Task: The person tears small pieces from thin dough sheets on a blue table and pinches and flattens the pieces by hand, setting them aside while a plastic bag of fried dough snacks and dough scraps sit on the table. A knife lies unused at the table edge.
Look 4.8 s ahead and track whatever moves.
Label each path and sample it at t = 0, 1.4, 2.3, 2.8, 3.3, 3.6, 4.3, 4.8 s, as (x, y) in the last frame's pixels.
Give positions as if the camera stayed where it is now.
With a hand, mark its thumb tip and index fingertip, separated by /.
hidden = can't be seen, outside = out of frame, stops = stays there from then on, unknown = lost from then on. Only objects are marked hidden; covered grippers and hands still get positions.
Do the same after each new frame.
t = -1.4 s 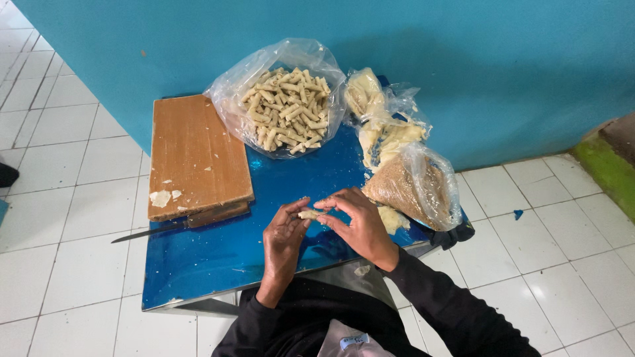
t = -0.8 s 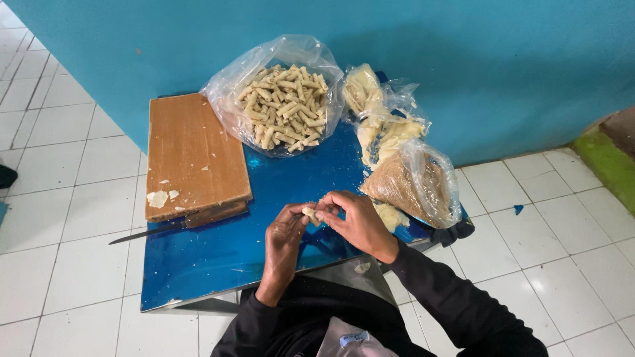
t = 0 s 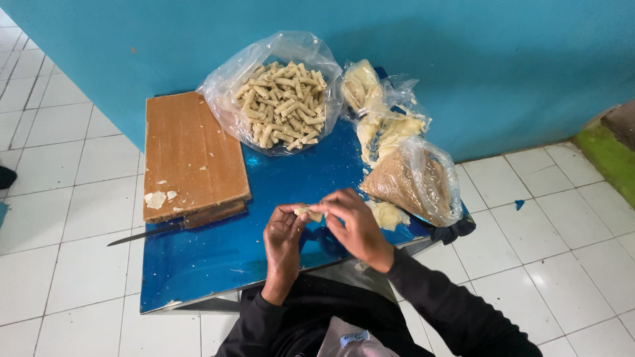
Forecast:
small rolled dough piece: (309, 213) (307, 206) (305, 202) (304, 205) (303, 208) (309, 209) (314, 213) (305, 182)
left hand: (306, 215)/(304, 209) (303, 208)/(300, 201) (299, 205)/(296, 197) (302, 208)/(298, 195) (305, 211)/(301, 203) (307, 212)/(300, 205) (311, 218)/(306, 209) (297, 220)/(291, 196)
right hand: (326, 212)/(316, 205) (380, 145)/(379, 148) (342, 205)/(318, 200) (336, 203)/(311, 201) (316, 215)/(313, 204) (318, 221)/(315, 199) (323, 220)/(327, 187) (321, 181)/(323, 151)

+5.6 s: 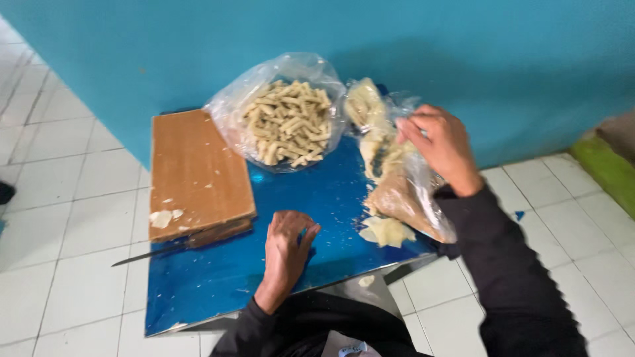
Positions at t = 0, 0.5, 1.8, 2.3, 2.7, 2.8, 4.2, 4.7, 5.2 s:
thin pale dough sheet: hidden hidden hidden (398, 118) (401, 107) (394, 107) (298, 235) (302, 239) (301, 234)
left hand: (317, 231)/(314, 227) (342, 148)/(345, 134) (329, 85)/(345, 74) (341, 118)/(360, 106) (333, 162)/(341, 147) (336, 167)/(338, 155) (262, 232)/(291, 204) (313, 249)/(273, 207) (281, 244)/(298, 228)
right hand: (403, 130)/(403, 132) (384, 117)/(378, 111) (351, 96)/(359, 99) (405, 106)/(406, 107) (416, 99)/(417, 101) (409, 98)/(410, 99) (334, 215)/(330, 214) (313, 245)/(304, 216) (319, 234)/(321, 205)

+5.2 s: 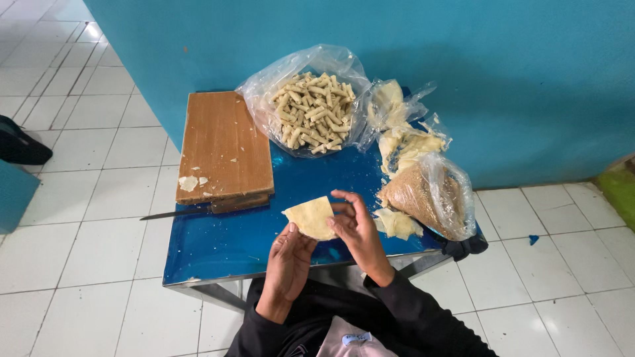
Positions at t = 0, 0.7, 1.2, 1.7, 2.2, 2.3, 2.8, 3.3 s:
thin pale dough sheet: (312, 218) (317, 216) (332, 220) (338, 217) (315, 223) (315, 223) (317, 233) (315, 233)
thin pale dough sheet: hidden (309, 222) (310, 223) (277, 228) (234, 232) stops
left hand: (292, 225)/(309, 213) (307, 229)/(315, 218) (307, 226)/(316, 215) (265, 232)/(259, 210) (308, 234)/(313, 226) (303, 229)/(309, 228) (313, 234)/(313, 236) (317, 236)/(312, 234)
right hand: (329, 220)/(334, 194) (322, 226)/(327, 217) (343, 216)/(341, 214) (352, 214)/(346, 197) (332, 229)/(335, 197) (333, 232)/(339, 202) (326, 229)/(325, 227) (332, 235)/(326, 233)

